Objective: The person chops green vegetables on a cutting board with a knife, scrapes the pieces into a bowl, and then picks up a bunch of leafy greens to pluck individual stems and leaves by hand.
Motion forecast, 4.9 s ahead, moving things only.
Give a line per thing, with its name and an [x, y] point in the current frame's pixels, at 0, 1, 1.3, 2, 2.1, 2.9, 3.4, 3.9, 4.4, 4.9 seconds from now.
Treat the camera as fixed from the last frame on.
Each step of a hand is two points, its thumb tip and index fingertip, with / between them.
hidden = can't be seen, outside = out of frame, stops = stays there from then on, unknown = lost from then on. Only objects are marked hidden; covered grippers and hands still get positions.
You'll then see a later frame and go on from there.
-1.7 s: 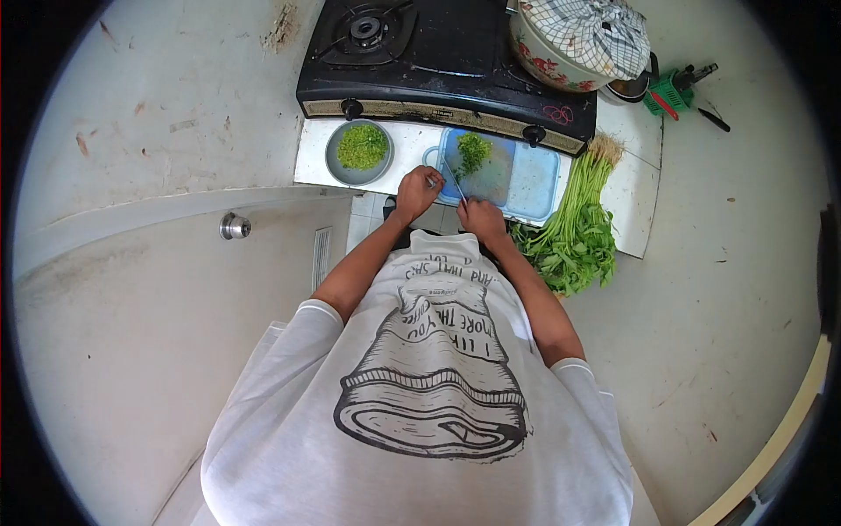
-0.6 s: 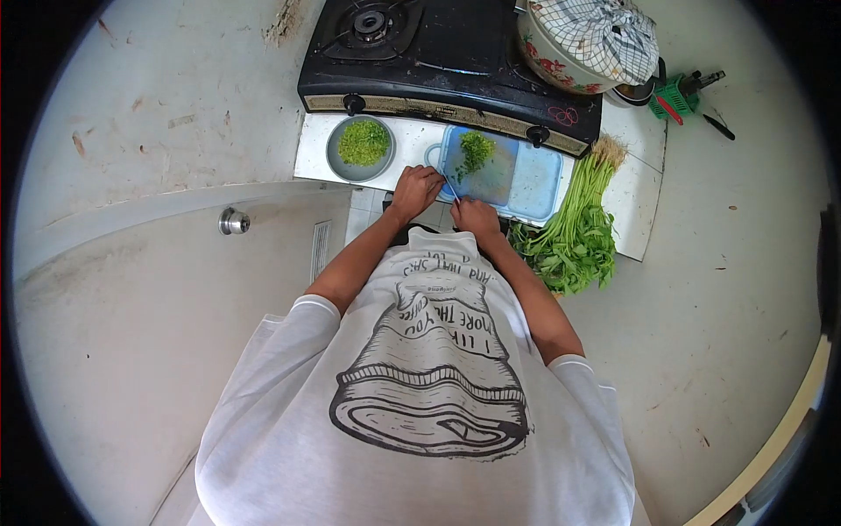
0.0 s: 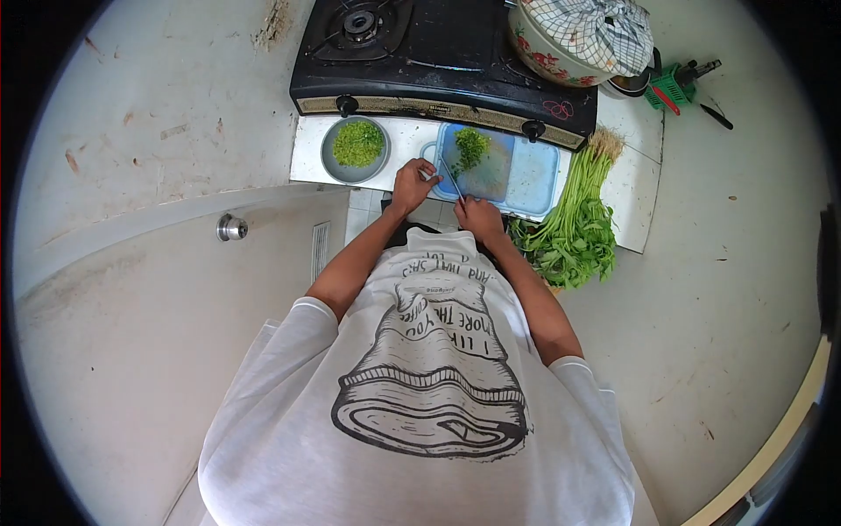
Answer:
red-handled kitchen knife: [455, 184] [453, 188] [452, 186] [452, 187] [452, 184] [458, 185] [448, 184] [456, 186] [448, 184] [468, 173]
right hand: [457, 204]/[468, 208] [454, 203]/[466, 208] [453, 200]/[465, 205] [453, 199]/[465, 205] [453, 199]/[466, 204] [459, 199]/[470, 201] [455, 204]/[467, 204] [459, 199]/[470, 201] [459, 202]/[469, 203] [470, 187]/[482, 192]

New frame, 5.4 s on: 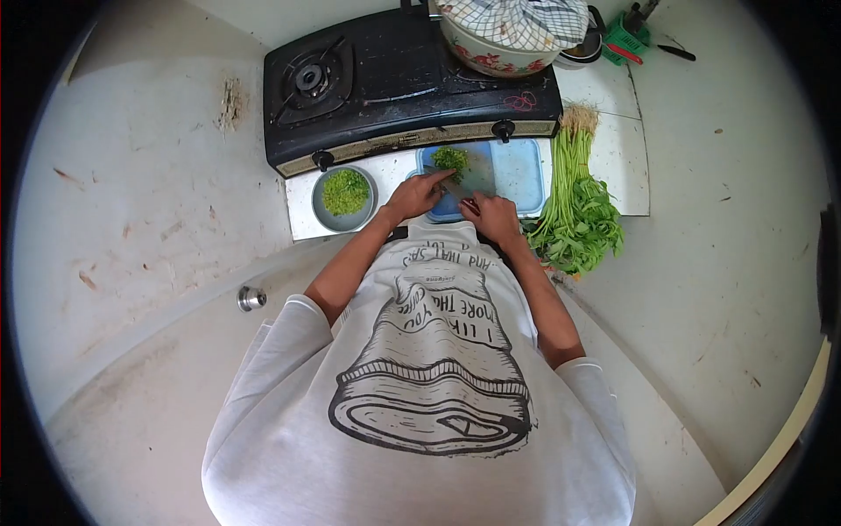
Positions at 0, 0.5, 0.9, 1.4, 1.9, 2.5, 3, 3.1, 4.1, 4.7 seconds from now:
red-handled kitchen knife: [459, 196] [463, 192] [478, 190] [481, 198] [468, 175] [471, 182] [470, 178] [470, 179] [529, 171] [535, 176]
pile of chopped greens: [451, 160] [451, 160] [451, 160] [451, 160] [450, 161] [451, 161] [451, 161] [451, 161] [451, 161] [453, 180]
left hand: [439, 194]/[453, 171] [433, 186]/[446, 162] [443, 195]/[452, 170] [417, 206]/[410, 189] [420, 217]/[416, 203] [451, 203]/[451, 178] [449, 198]/[429, 161] [450, 200]/[430, 162] [424, 199]/[403, 181] [416, 202]/[408, 209]
right hand: [463, 208]/[478, 206] [473, 210]/[486, 210] [484, 203]/[496, 201] [489, 202]/[499, 199] [476, 180]/[491, 179] [480, 187]/[491, 179] [485, 188]/[494, 193] [483, 186]/[489, 195] [539, 189]/[546, 184] [549, 194]/[550, 192]

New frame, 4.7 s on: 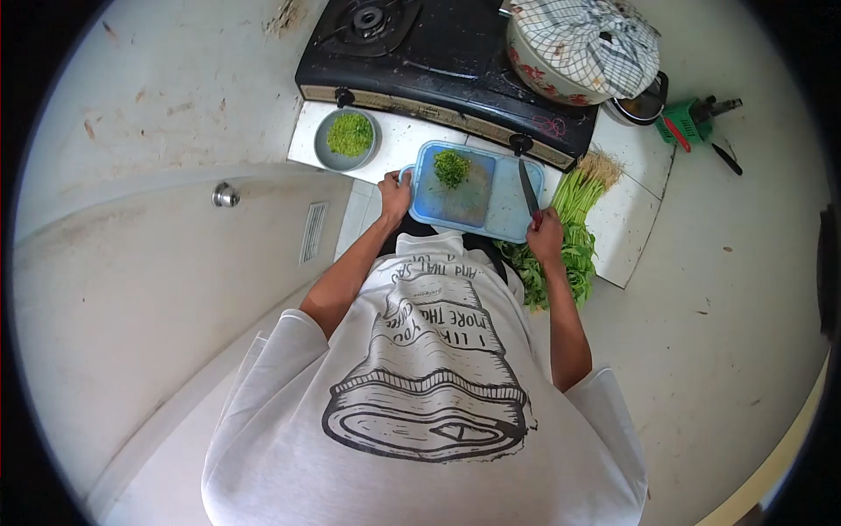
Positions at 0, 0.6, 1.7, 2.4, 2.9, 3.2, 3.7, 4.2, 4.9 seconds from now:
red-handled kitchen knife: [531, 200] [474, 197] [326, 166] [328, 170] [339, 150] [343, 158] [326, 160] [320, 170] [355, 131]
blue plastic cutting board: [476, 191] [404, 204] [359, 191] [358, 193] [355, 192] [352, 186] [352, 190] [352, 187] [340, 191]
pile of chopped greens: [451, 167] [363, 187] [284, 155] hidden hidden hidden hidden hidden hidden
left hand: [411, 172]/[401, 175] [325, 206]/[337, 198] [294, 178]/[306, 176] [294, 173]/[306, 171] [291, 168]/[303, 168] [287, 165]/[298, 166] [288, 167]/[300, 167] [289, 162]/[301, 163] [281, 164]/[293, 167]
right hand: [536, 222]/[537, 220] [481, 217]/[494, 216] [330, 176]/[350, 170] [336, 170]/[353, 167] [347, 153]/[366, 151] [349, 165]/[368, 165] [330, 164]/[350, 167] [326, 170]/[348, 176] [364, 116]/[384, 120]

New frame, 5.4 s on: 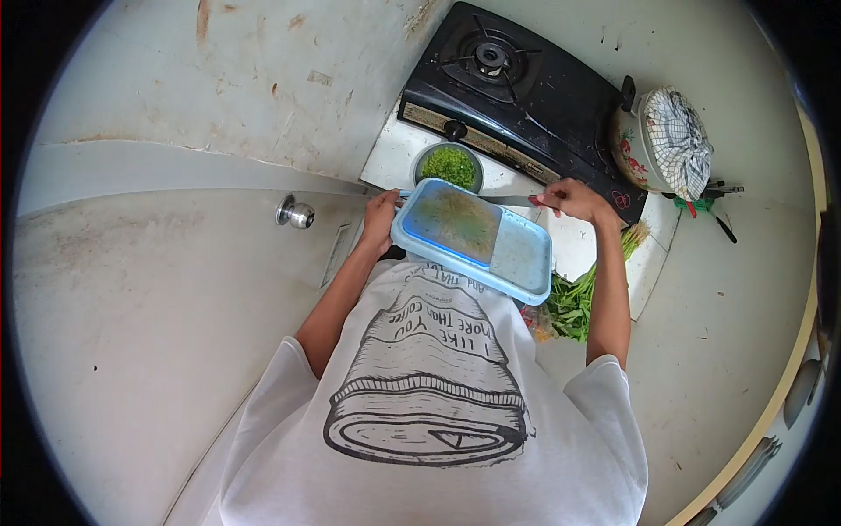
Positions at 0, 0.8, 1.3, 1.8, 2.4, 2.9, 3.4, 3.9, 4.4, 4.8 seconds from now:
red-handled kitchen knife: [518, 201] [481, 187] [483, 170] [477, 171] [502, 177] [500, 172] [525, 201] [512, 179] [512, 177] [501, 174]
blue plastic cutting board: [473, 239] [475, 242] [481, 248] [472, 246] [482, 247] [480, 238] [437, 228] stops
left hand: [396, 192]/[407, 195] [396, 194]/[409, 198] [411, 193]/[418, 192] [394, 197]/[407, 202] [411, 195]/[424, 199] [401, 192]/[414, 191] [346, 210]/[359, 207] [353, 215]/[368, 212] stops
right hand: [539, 198]/[546, 206] [497, 191]/[507, 194] [496, 174]/[512, 163] [497, 171]/[511, 168] [518, 186]/[526, 189] [518, 185]/[524, 188] [543, 208]/[550, 209] [529, 186]/[543, 182] [524, 183]/[538, 181] [514, 183]/[527, 186]

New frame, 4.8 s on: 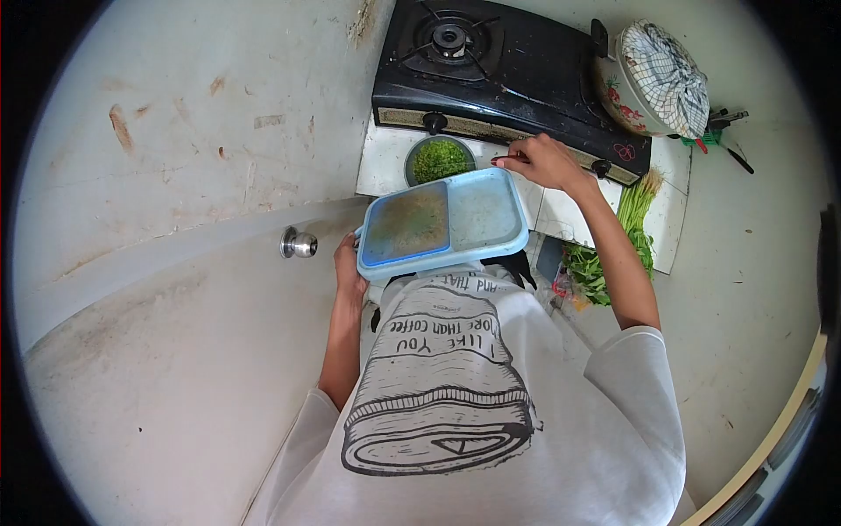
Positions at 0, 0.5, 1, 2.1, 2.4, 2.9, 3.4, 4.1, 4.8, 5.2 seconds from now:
red-handled kitchen knife: [486, 158] [476, 166] [459, 173] [460, 172] [462, 169] [485, 138] [426, 183] [425, 176] [421, 168] [473, 166]
blue plastic cutting board: [443, 222] [443, 222] [447, 226] [441, 226] [440, 226] [440, 220] [433, 219] [397, 232] [398, 223] [386, 221]
left hand: [353, 234]/[367, 228] [352, 238]/[365, 231] [349, 233]/[363, 226] [344, 239]/[357, 230] [343, 239]/[355, 232] [338, 229]/[351, 217] [341, 229]/[349, 213] [313, 265]/[316, 247] [311, 257]/[312, 237] [296, 262]/[297, 242]
right hand: [501, 164]/[518, 163] [494, 171]/[512, 170] [474, 177]/[487, 184] [483, 188]/[495, 185] [483, 180]/[496, 178] [509, 158]/[516, 157] [457, 203]/[466, 189] [447, 203]/[459, 196] [453, 189]/[459, 180] [493, 186]/[499, 183]

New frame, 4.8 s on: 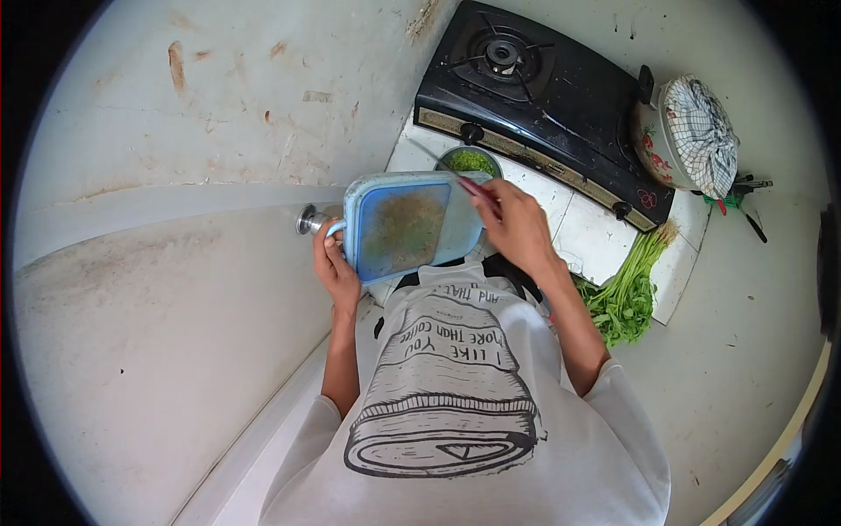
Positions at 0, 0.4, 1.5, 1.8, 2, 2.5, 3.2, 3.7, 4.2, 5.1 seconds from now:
red-handled kitchen knife: [455, 175] [502, 184] [642, 277] [630, 267] [632, 258] [634, 259] [588, 228] [575, 202] [582, 204] [570, 193]
blue plastic cutting board: [419, 224] [408, 219] [577, 252] [575, 246] [578, 237] stops
left hand: [329, 239]/[334, 219] [313, 240]/[318, 221] [530, 228]/[515, 217] [539, 224]/[522, 215] [541, 218]/[523, 205] [538, 215]/[521, 199] [526, 236]/[523, 231] [535, 207]/[534, 204] [542, 199]/[546, 186] [540, 188]/[539, 179]
right hand: [482, 201]/[489, 195] [517, 207]/[524, 205] [622, 293]/[630, 286] [618, 286]/[623, 280] [620, 276]/[625, 271] [626, 274]/[628, 270] [598, 252]/[599, 238] [590, 222]/[594, 207] [598, 237]/[618, 229] [597, 227]/[608, 218]

